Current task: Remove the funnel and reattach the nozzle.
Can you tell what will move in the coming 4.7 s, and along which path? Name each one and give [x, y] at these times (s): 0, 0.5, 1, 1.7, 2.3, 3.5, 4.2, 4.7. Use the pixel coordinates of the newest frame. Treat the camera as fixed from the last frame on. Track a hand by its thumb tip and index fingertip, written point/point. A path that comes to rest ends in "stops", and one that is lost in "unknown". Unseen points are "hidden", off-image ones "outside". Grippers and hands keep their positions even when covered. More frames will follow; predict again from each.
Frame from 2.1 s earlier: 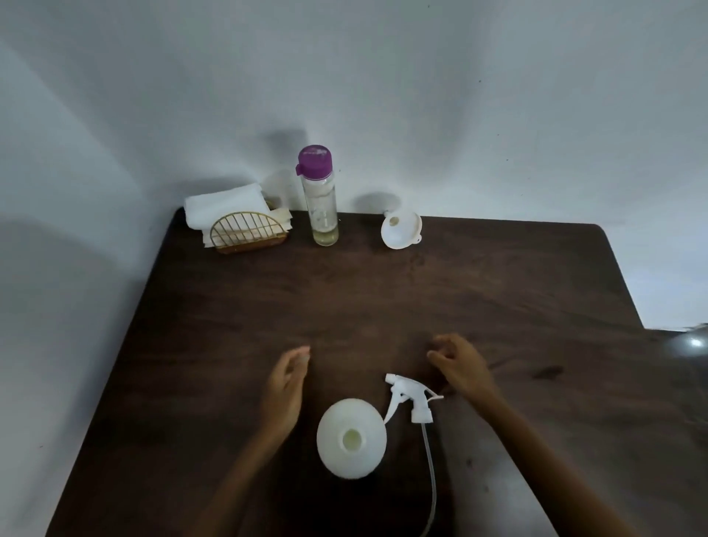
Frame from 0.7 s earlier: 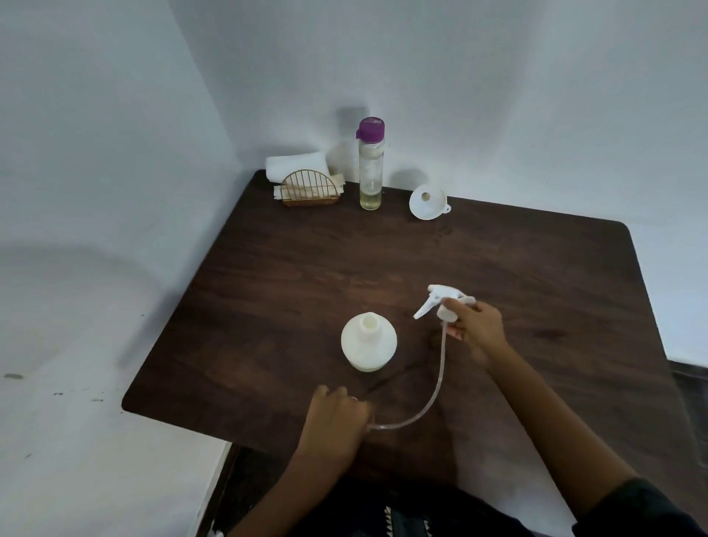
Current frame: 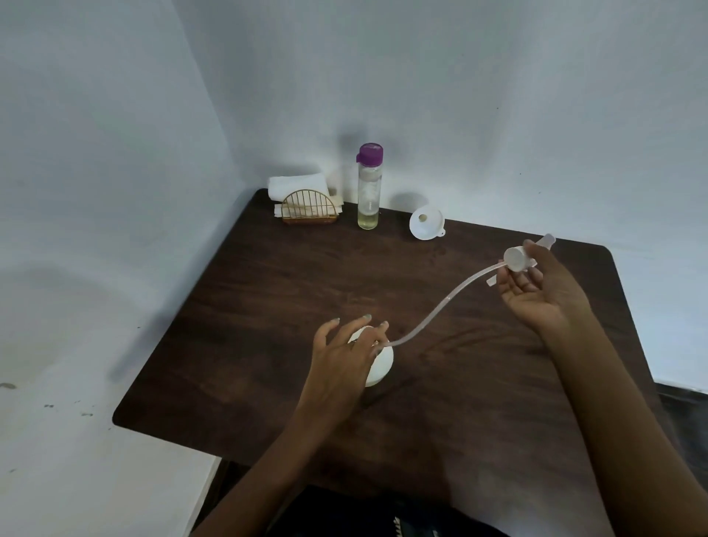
white trigger spray nozzle with tube: [529, 254] [530, 252] [505, 254] [391, 291] [369, 316] stops
translucent white spray bottle body: [375, 359] [375, 360] [375, 356] [373, 357] [370, 364] stops
left hand: [376, 346]/[387, 332] [372, 337]/[379, 330] [375, 338]/[376, 322] [379, 336]/[372, 325] [377, 339]/[363, 329] stops
right hand: [518, 241]/[517, 247] [514, 239]/[521, 248] [489, 243]/[508, 258] [374, 314]/[395, 296] [364, 336]/[376, 321] [347, 345]/[369, 326] [355, 346]/[359, 323] [357, 348]/[359, 328]

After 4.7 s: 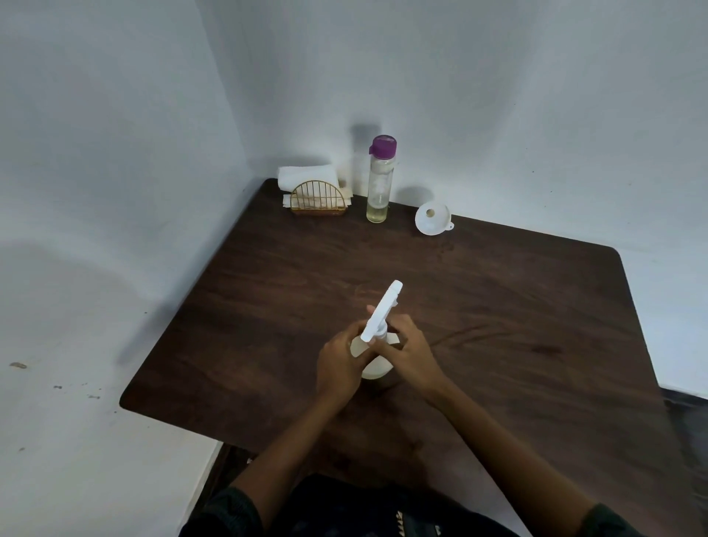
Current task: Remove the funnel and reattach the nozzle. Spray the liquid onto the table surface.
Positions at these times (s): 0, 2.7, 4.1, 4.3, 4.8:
white trigger spray nozzle with tube: [382, 311] [390, 307] [444, 369] [451, 374] [453, 340]
translucent white spray bottle body: [374, 360] [393, 406] [423, 469] [429, 474] [433, 430]
left hand: [381, 338]/[377, 324] [416, 428]/[380, 370] [447, 478]/[437, 453] [451, 484]/[444, 462] [456, 455]/[431, 397]
right hand: [367, 339]/[369, 320] [370, 301]/[362, 314] [434, 352]/[424, 365] [438, 355]/[430, 365] [427, 367]/[428, 358]

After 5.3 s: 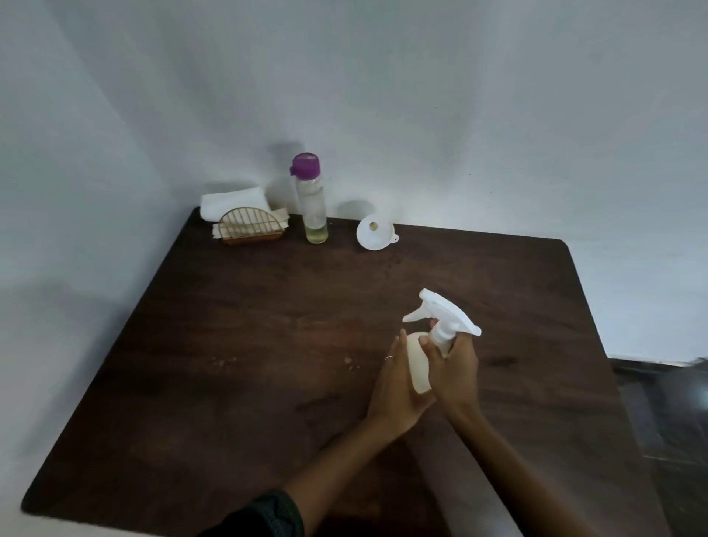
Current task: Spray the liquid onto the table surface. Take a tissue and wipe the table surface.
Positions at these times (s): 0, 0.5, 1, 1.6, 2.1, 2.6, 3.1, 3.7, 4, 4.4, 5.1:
white trigger spray nozzle with tube: [445, 313] [464, 213] [456, 180] stops
translucent white spray bottle body: [421, 361] [440, 250] [438, 226] stops
left hand: [451, 384]/[408, 335] [464, 295]/[437, 248] [462, 270]/[436, 226] [422, 303]/[422, 279] [328, 347]/[337, 333] [209, 297]/[211, 284] [191, 224]/[194, 219] [206, 209]/[209, 211] [201, 211]/[208, 211] [208, 211]/[213, 212] [204, 214]/[210, 217]
right hand: [424, 337]/[435, 325] [451, 229]/[459, 226] [445, 204]/[454, 198] [442, 279]/[438, 273] [338, 335]/[331, 334] [252, 285]/[246, 282] [260, 215]/[261, 213] [264, 203]/[266, 206] [268, 203]/[267, 205] [267, 207]/[266, 208] [267, 193]/[267, 192]

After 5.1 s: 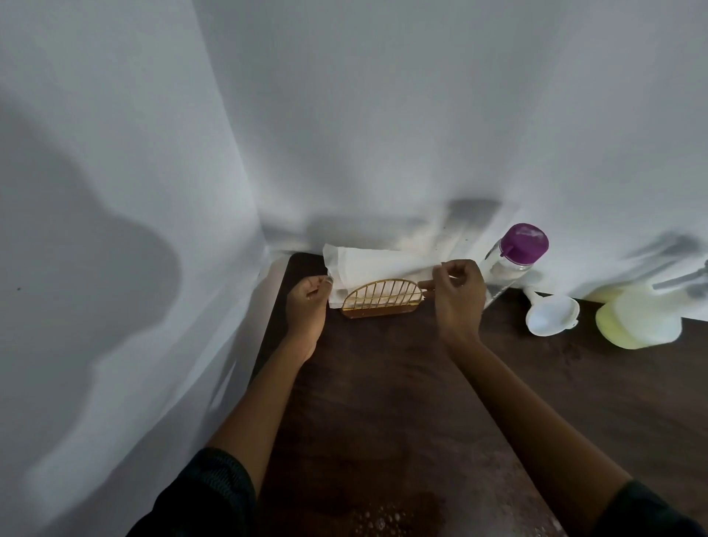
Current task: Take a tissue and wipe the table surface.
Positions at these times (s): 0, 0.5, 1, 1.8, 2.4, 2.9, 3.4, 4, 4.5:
white paper tissue: [398, 268] [438, 277] [439, 346] outside outside outside outside outside outside
left hand: [326, 279]/[327, 278] [332, 279]/[334, 277] [341, 327]/[347, 326] outside outside/[398, 536] outside outside outside outside
right hand: [441, 268]/[442, 268] [487, 292]/[491, 292] [494, 347]/[502, 334] outside outside outside outside outside outside

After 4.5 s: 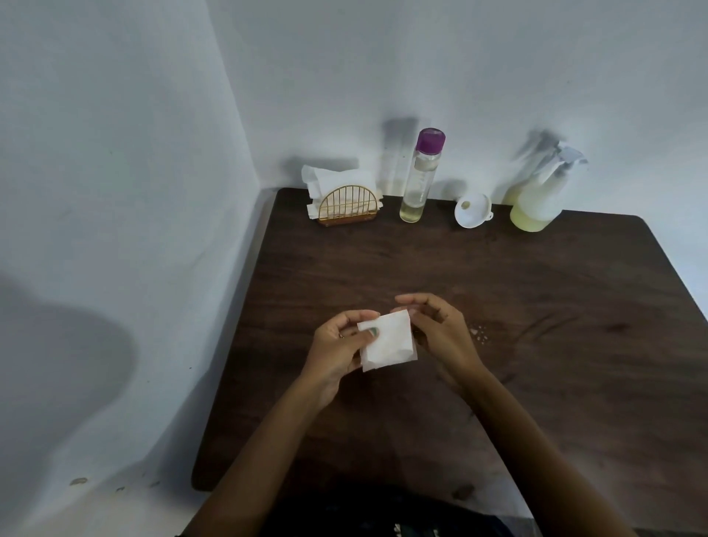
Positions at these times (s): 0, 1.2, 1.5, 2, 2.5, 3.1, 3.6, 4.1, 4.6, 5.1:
white paper tissue: [387, 340] [370, 270] [283, 369] [386, 267] [391, 281] [338, 363] [338, 358] [474, 281] [331, 423] [404, 358]
left hand: [377, 331]/[377, 315] [271, 316]/[264, 303] [265, 317]/[258, 299] [279, 320]/[270, 302] [294, 326]/[283, 303] [308, 331]/[294, 305] [304, 327]/[293, 303] [302, 327]/[292, 305] [316, 323]/[293, 306] [393, 338]/[397, 337]
right hand: [411, 313]/[397, 304] [369, 283]/[365, 263] [292, 376]/[278, 370] [378, 277]/[384, 276] [392, 291]/[388, 273] [350, 375]/[331, 361] [344, 379]/[334, 357] [474, 299]/[477, 276] [358, 434]/[323, 416] [411, 363]/[393, 348]

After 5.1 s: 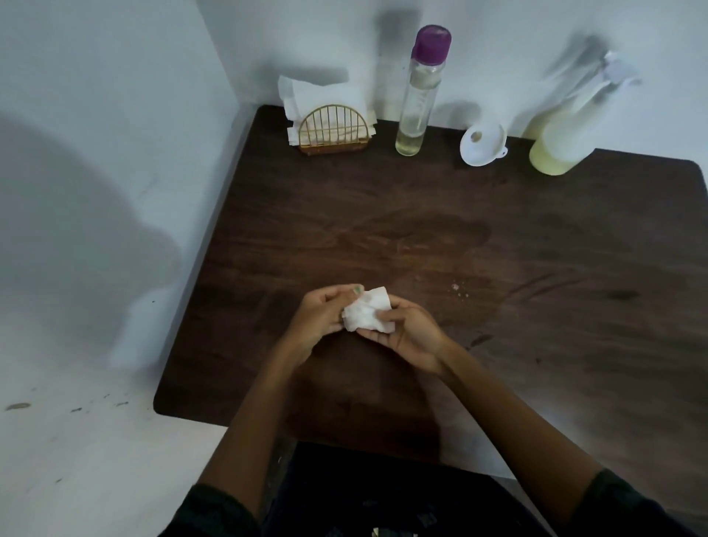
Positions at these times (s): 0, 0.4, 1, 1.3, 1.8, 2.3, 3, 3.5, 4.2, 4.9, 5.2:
white paper tissue: [368, 311] [381, 300] [384, 303] [388, 305] [430, 230] [347, 234] [443, 201] [445, 201] [355, 350] [372, 387] [494, 218]
left hand: [358, 289]/[364, 288] [371, 295]/[367, 296] [387, 294]/[383, 290] [391, 293]/[389, 292] [314, 271]/[314, 265] [276, 292]/[273, 279] [310, 304]/[291, 290] [319, 313]/[298, 299] [308, 315]/[293, 298] [330, 321]/[299, 307] [340, 323]/[308, 309]
right hand: [374, 316]/[359, 299] [379, 311]/[385, 299] [406, 308]/[391, 300] [389, 303]/[384, 289] [437, 232]/[435, 219] [339, 268]/[346, 238] [422, 232]/[445, 198] [451, 220]/[442, 207] [360, 362]/[349, 360] [387, 392]/[380, 389] [504, 237]/[492, 229]

